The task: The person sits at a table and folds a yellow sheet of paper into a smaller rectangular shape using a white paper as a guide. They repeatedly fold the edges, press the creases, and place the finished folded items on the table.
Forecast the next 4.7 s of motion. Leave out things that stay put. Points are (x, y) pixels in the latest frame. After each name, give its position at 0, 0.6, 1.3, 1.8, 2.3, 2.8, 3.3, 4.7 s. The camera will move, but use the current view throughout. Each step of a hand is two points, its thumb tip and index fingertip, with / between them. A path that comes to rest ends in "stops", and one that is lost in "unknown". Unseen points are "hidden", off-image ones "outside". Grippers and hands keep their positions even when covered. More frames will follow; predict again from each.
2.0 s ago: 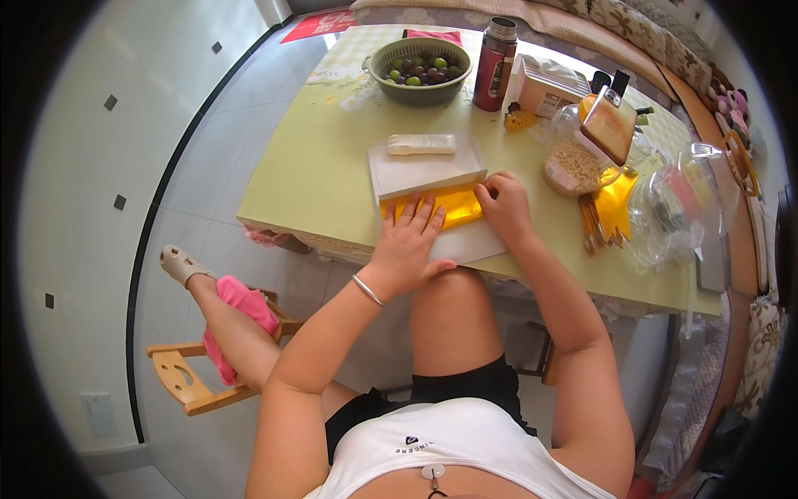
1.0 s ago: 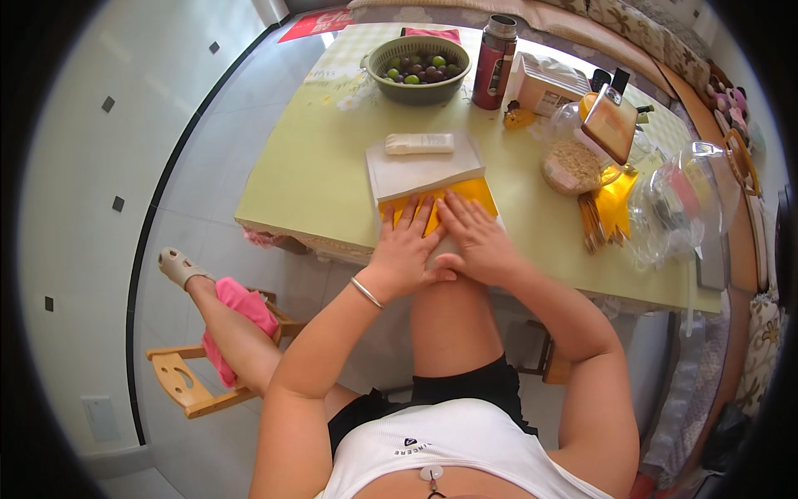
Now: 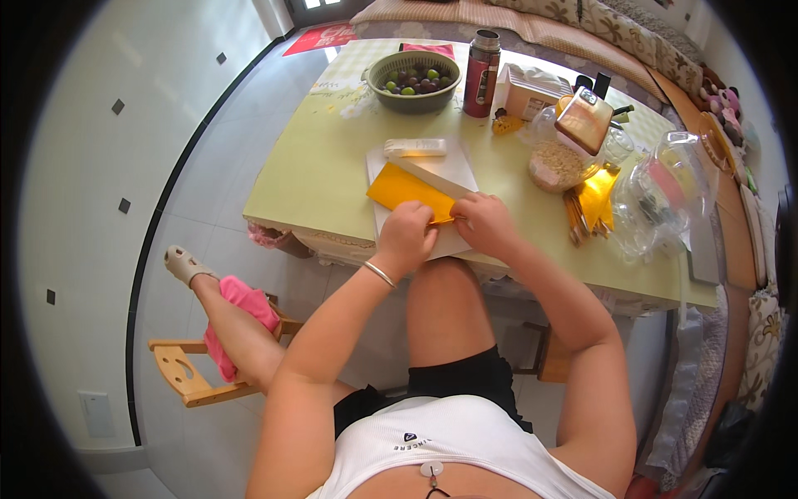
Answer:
gold foil paper sheet with white back: (415, 191) (414, 185) (411, 186) (418, 222) stops
left hand: (432, 229)/(430, 220) (426, 207)/(417, 213) (406, 213)/(403, 204) (381, 247)/(395, 237) (391, 259)/(399, 238) (393, 227)/(390, 228) (378, 235)/(394, 226) (386, 245)/(394, 224)
right hand: (458, 223)/(459, 215) (452, 208)/(456, 192) (419, 258)/(420, 210) (458, 243)/(447, 235) (422, 256)/(428, 240) (411, 244)/(426, 236) (413, 255)/(425, 242) (417, 244)/(424, 237)

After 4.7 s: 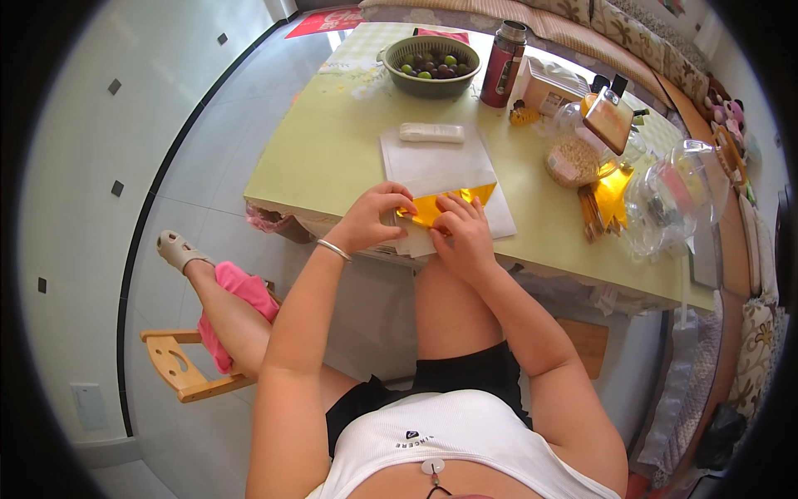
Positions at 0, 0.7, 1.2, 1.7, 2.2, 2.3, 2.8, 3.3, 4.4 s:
gold foil paper sheet with white back: (435, 203) (438, 199) (440, 199) (441, 198) (447, 209) (445, 211) (451, 213) (457, 209) (463, 209)
left hand: (400, 232)/(410, 210) (412, 202)/(402, 201) (412, 203)/(401, 202) (409, 196)/(407, 195) (430, 209)/(420, 203) (430, 201)/(421, 186) (434, 206)/(432, 199) (427, 206)/(435, 192) (439, 214)/(455, 197)
right hand: (433, 232)/(440, 225) (442, 214)/(445, 198) (440, 216)/(436, 196) (440, 217)/(438, 194) (471, 203)/(465, 195) (468, 204)/(463, 197) (461, 202)/(449, 190) (482, 194)/(475, 182) (488, 188)/(486, 181)

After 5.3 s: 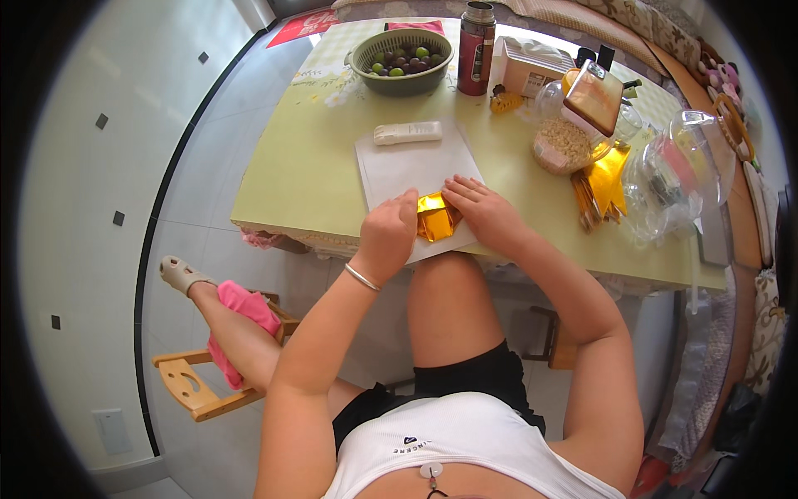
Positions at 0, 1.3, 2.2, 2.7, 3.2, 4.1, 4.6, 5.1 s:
gold foil paper sheet with white back: (434, 217) (428, 219) (353, 269) (303, 342) (295, 394) (368, 327) (622, 191) (597, 165)
left hand: (413, 218)/(416, 196) (414, 257)/(410, 213) (319, 286)/(319, 280) (286, 354)/(277, 339) (289, 396)/(289, 395) (360, 352)/(357, 345) (331, 334)/(331, 331) (332, 336)/(332, 334)
right hand: (465, 210)/(447, 189) (453, 246)/(446, 191) (413, 256)/(413, 252) (365, 316)/(357, 306) (341, 359)/(340, 361) (389, 327)/(386, 320) (634, 190)/(643, 175) (609, 157)/(609, 157)

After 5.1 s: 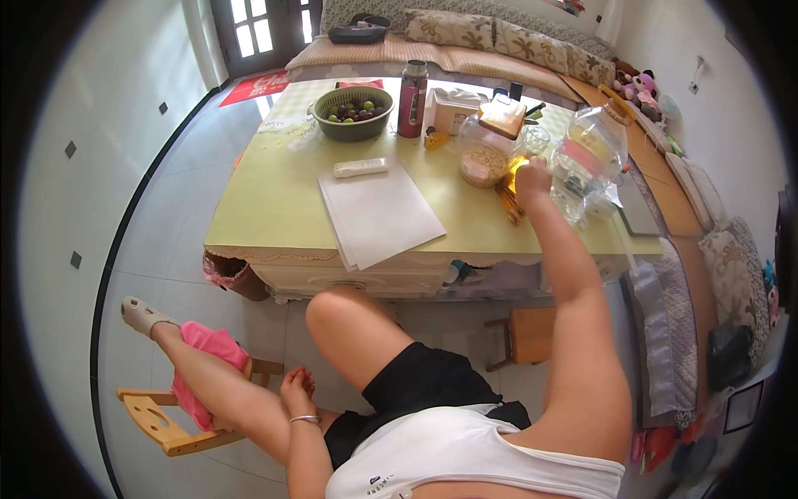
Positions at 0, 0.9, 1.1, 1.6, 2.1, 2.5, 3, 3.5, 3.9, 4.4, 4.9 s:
gold foil paper sheet with white back: (383, 211) (375, 211) (375, 212) (375, 211) (372, 203) (370, 206) (369, 205) (370, 206) (370, 203) (372, 205) (366, 212)
left hand: (299, 370)/(299, 368) (360, 278)/(352, 260) (363, 269)/(361, 253) (353, 247)/(348, 248) (341, 207)/(334, 213) (335, 223)/(321, 204) (335, 225)/(334, 216) (335, 225)/(334, 217) (360, 227)/(372, 208) (364, 260)/(355, 222) (328, 219)/(322, 200)
right hand: (525, 169)/(525, 170) (418, 249)/(414, 230) (413, 258)/(403, 234) (423, 228)/(412, 207) (410, 194)/(411, 199) (406, 192)/(414, 193) (406, 192)/(416, 194) (404, 192)/(417, 188) (404, 192)/(416, 187) (403, 233)/(399, 201) (402, 196)/(399, 188)

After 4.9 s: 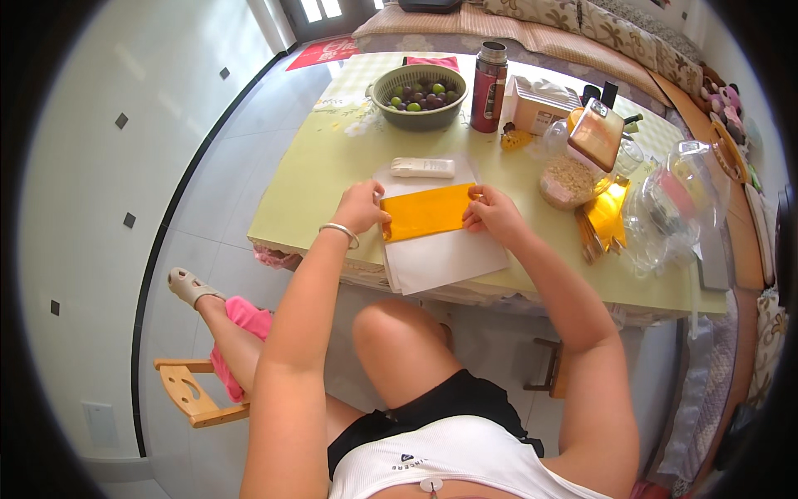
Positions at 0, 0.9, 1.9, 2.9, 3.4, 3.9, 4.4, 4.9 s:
gold foil paper sheet with white back: (429, 212) (431, 215) (434, 223) (426, 226) (437, 218) (443, 191) (426, 237) (429, 228)
left hand: (384, 218)/(380, 196) (386, 213)/(385, 221) (393, 231)/(384, 229) (392, 263)/(393, 233) (432, 228)/(430, 228) (419, 202)/(420, 206) (397, 219)/(419, 215) (422, 274)/(421, 262)
right hand: (470, 204)/(467, 192) (477, 197)/(477, 206) (476, 216)/(484, 217) (477, 233)/(467, 211) (464, 226)/(465, 221) (460, 203)/(463, 166) (478, 241)/(467, 233) (461, 260)/(463, 256)

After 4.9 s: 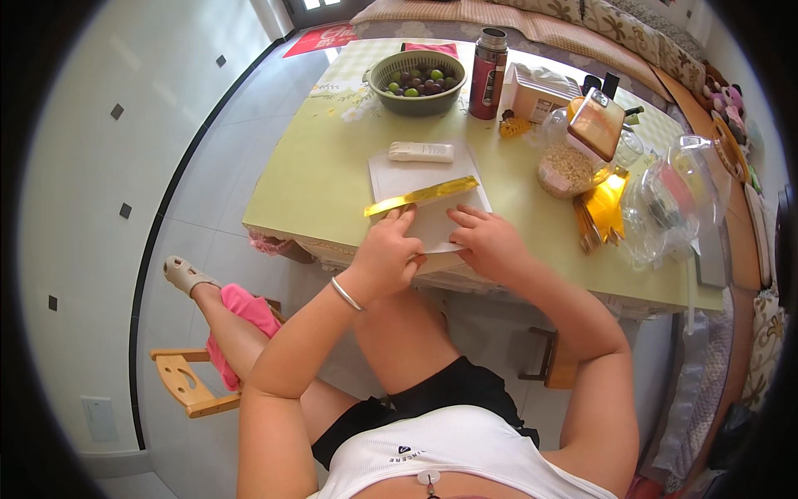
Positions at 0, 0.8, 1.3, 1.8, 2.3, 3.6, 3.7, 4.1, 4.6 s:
gold foil paper sheet with white back: (426, 213) (419, 219) (418, 206) (418, 207) (411, 207) (425, 206) (423, 209) (418, 207) (414, 205)
left hand: (419, 260)/(418, 248) (391, 233)/(381, 228) (442, 256)/(417, 209) (443, 257)/(416, 213) (446, 262)/(428, 216) (404, 238)/(391, 199) (416, 235)/(417, 212) (444, 232)/(433, 233) (433, 221)/(424, 228)
right hand: (458, 247)/(461, 242) (451, 201)/(457, 199) (454, 198)/(463, 200) (454, 197)/(464, 199) (436, 230)/(425, 198) (452, 249)/(459, 216) (456, 247)/(459, 223) (464, 216)/(469, 213) (449, 233)/(443, 210)

